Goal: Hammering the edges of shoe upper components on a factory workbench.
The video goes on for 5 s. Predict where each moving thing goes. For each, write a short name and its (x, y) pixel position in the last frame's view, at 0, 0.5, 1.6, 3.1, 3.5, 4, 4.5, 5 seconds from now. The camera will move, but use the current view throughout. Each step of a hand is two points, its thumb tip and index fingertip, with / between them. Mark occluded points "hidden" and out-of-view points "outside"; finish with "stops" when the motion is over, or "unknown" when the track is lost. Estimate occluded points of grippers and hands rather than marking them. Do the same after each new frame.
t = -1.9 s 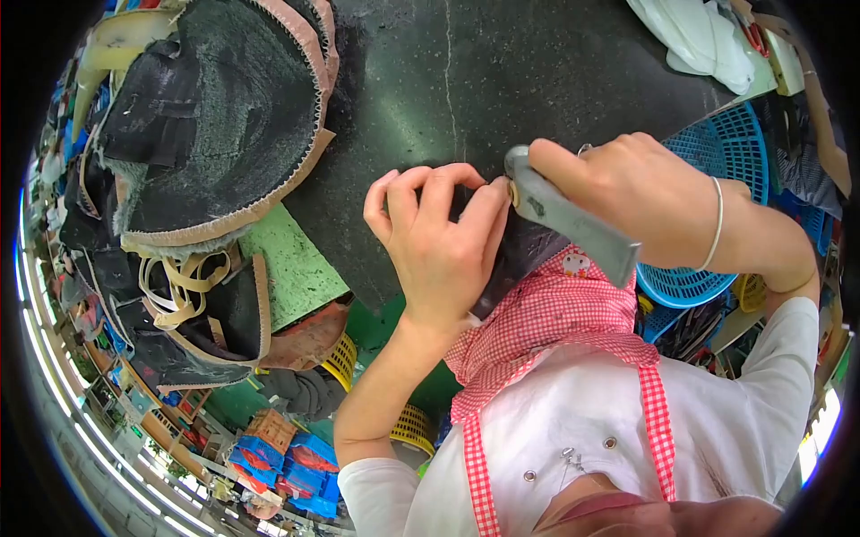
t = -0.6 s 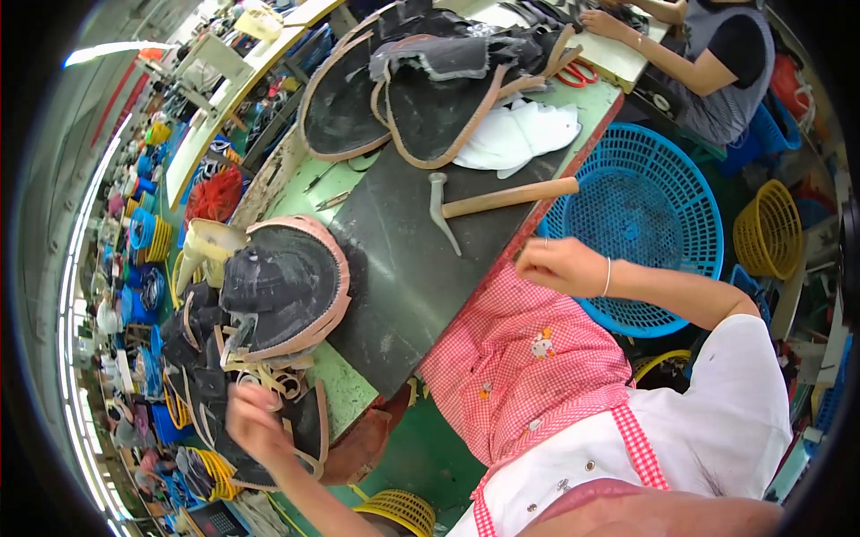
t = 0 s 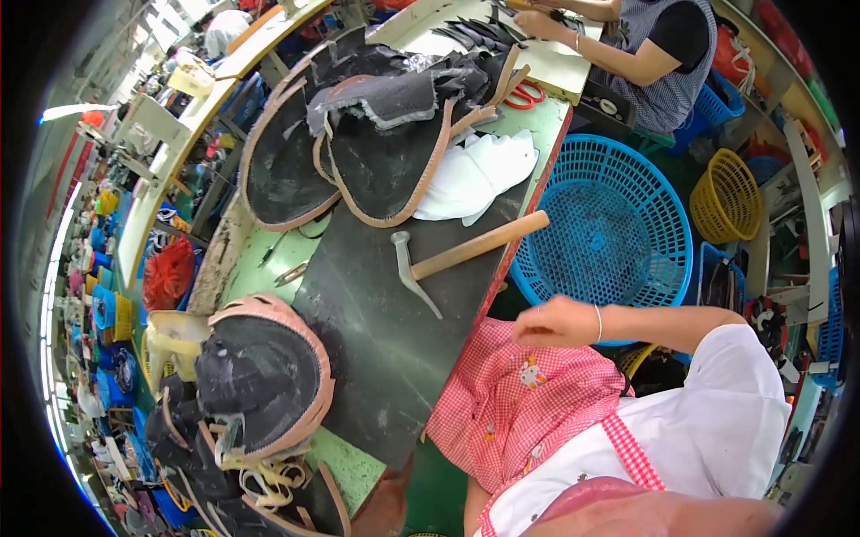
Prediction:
metal hammer with wooden handle: (454, 255) (454, 255) (454, 255) (440, 267) (445, 238) (472, 342) (483, 336) (483, 341)
black shoe upper with tan trim: (383, 141) (385, 133) (346, 77) (538, 360) (508, 369) (470, 372) (455, 370) (449, 368)
left hand: (447, 437)/(454, 435) (456, 402)/(460, 402) (310, 355)/(282, 323) (468, 360)/(462, 333) (450, 352)/(454, 333) (420, 349)/(421, 326) (415, 347)/(414, 331) (426, 352)/(424, 335)
right hand: (526, 346)/(519, 340) (435, 129)/(408, 90) (353, 35)/(365, 15) (441, 271)/(426, 250) (449, 238)/(441, 219) (490, 352)/(471, 332) (494, 358)/(471, 332) (492, 362)/(476, 334)

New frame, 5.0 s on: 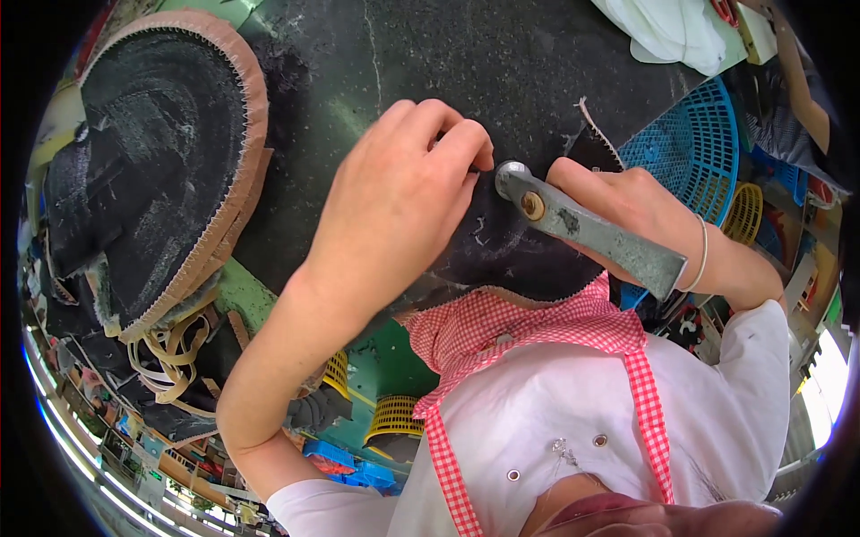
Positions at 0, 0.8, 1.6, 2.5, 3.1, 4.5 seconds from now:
metal hammer with wooden handle: (580, 226) (600, 171) (564, 196) (566, 153) (561, 196) (561, 190)
left hand: (461, 177)/(476, 151) (435, 163)/(451, 150) (440, 184)/(439, 163) (450, 194)/(447, 177) (445, 202)/(441, 185) (454, 212)/(450, 194)
right hand: (564, 254)/(564, 200) (566, 198)/(569, 162) (535, 206)/(534, 173) (535, 179)/(533, 141) (551, 205)/(532, 164) (545, 191)/(534, 158)

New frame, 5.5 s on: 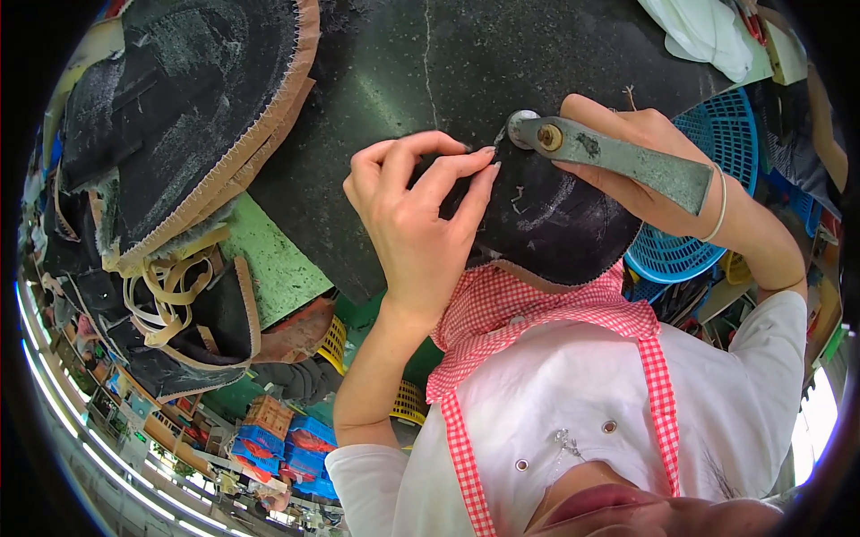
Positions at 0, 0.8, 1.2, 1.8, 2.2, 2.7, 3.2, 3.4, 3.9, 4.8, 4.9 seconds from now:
metal hammer with wooden handle: (605, 153) (588, 152) (588, 117) (579, 161) (639, 162) (653, 171) (622, 146) (687, 71) (605, 92) (664, 62) (662, 86)
black shoe upper with tan trim: (551, 217) (548, 222) (555, 214) (542, 230) (516, 216) (532, 216) (522, 210) (518, 202) (515, 205) stops
left hand: (485, 174)/(484, 154) (481, 192)/(476, 168) (482, 188)/(491, 173) (461, 189)/(461, 179) (494, 98)/(500, 85) (507, 130)/(491, 125) (472, 125)/(495, 94) (463, 124)/(479, 112) (459, 135)/(467, 121) stops
right hand: (569, 170)/(573, 141) (563, 172)/(554, 138) (546, 140)/(545, 109) (564, 202)/(542, 164) (610, 186)/(607, 152) (611, 184)/(618, 151) (590, 169)/(587, 134) (611, 120)/(595, 71) (563, 123)/(556, 92) (608, 100)/(594, 40) (604, 124)/(590, 58)

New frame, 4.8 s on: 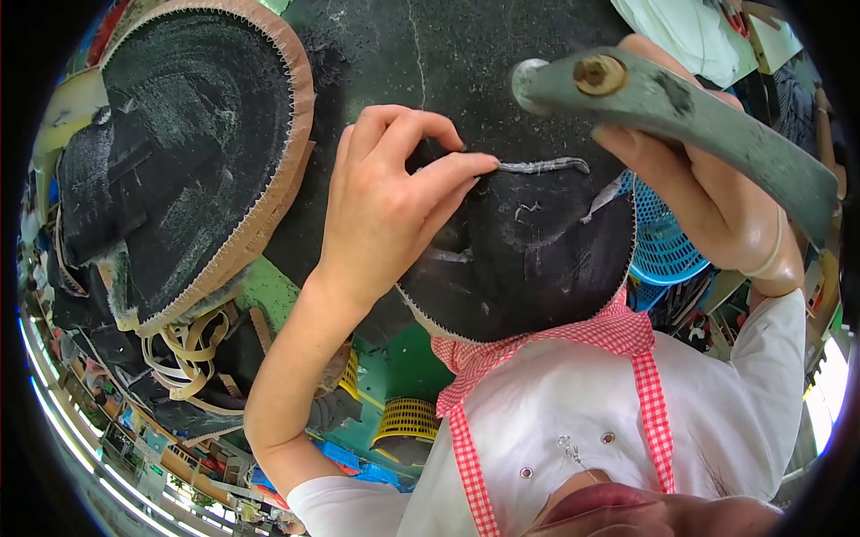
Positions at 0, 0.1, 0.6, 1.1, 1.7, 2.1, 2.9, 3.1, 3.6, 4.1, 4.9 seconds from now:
metal hammer with wooden handle: (665, 107) (664, 135) (578, 143) (583, 157) (578, 185) (583, 187) (572, 167) (549, 121) (612, 63) (614, 72) (614, 72)
black shoe upper with tan trim: (521, 248) (523, 247) (523, 253) (527, 258) (532, 261) (538, 262) (550, 260) (551, 258) (539, 276) (134, 152) (147, 184)
left hand: (463, 180)/(475, 164) (465, 182)/(474, 169) (457, 186)/(467, 170) (466, 198)/(464, 186) (466, 200)/(466, 179) (481, 206)/(476, 193) (499, 211)/(472, 192) (497, 205)/(466, 180) (510, 222)/(503, 193) (167, 161)/(123, 130) (518, 144)/outside
right hand: (609, 147)/(596, 88) (607, 174)/(593, 112) (563, 187)/(566, 156) (553, 188)/(557, 159) (555, 199)/(559, 174) (552, 197)/(559, 175) (550, 167)/(549, 136) (542, 156)/(540, 121) (603, 82)/(603, 50) (611, 5)/outside (654, 117)/(642, 80)

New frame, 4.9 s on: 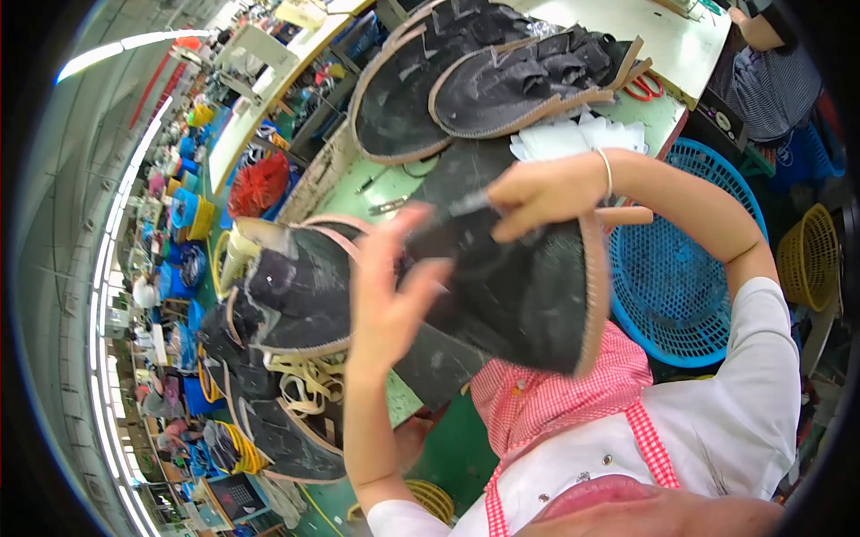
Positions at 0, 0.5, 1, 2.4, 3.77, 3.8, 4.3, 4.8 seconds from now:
metal hammer with wooden handle: (607, 216) (533, 213) (542, 301) (526, 295) (530, 291) (528, 287) (522, 311) (511, 277)
black shoe upper with tan trim: (511, 275) (554, 322) (522, 331) (521, 336) (527, 338) (528, 339) (529, 346) (540, 328)
left hand: (438, 269)/(417, 227) (518, 322)/(524, 300) (483, 303)/(485, 286) (476, 316)/(473, 305) (485, 325)/(480, 318) (488, 326)/(482, 319) (490, 328)/(481, 315) (496, 333)/(490, 326)
right hand: (501, 239)/(513, 223) (548, 216)/(540, 198) (540, 316)/(532, 301) (516, 309)/(508, 294) (526, 304)/(510, 287) (524, 305)/(510, 288) (513, 307)/(503, 288) (498, 304)/(492, 284)

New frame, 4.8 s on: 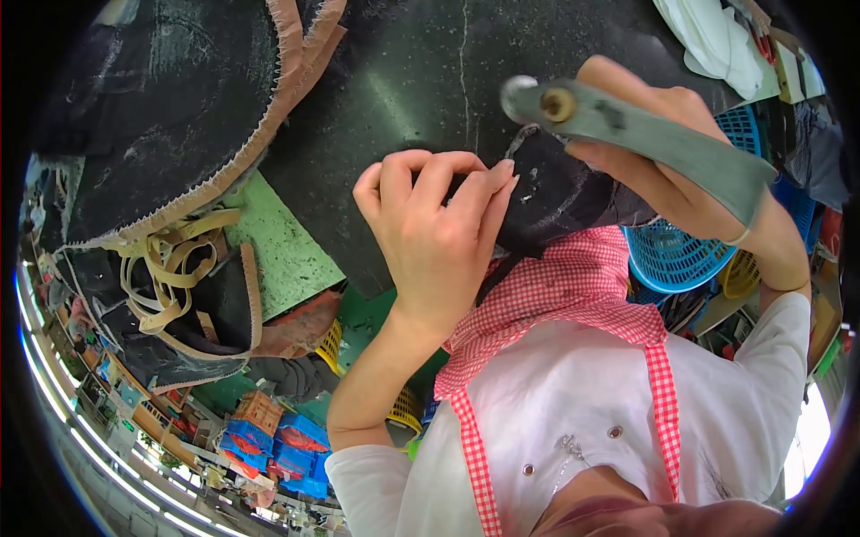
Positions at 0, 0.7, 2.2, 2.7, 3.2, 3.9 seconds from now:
metal hammer with wooden handle: (625, 132) (606, 160) (656, 169) (619, 201) (628, 136) (627, 146)
black shoe upper with tan trim: (562, 195) (553, 209) (531, 220) (524, 225) (533, 224) (543, 226)
left hand: (500, 182)/(500, 171) (492, 199)/(495, 180) (506, 140)/(539, 120) (499, 136)/(520, 118) (496, 141)/(504, 127) (502, 154)/(506, 132)
right hand: (577, 162)/(583, 121) (559, 174)/(559, 131) (635, 185)/(638, 163) (604, 188)/(596, 161) (595, 155)/(601, 134) (590, 163)/(589, 139)

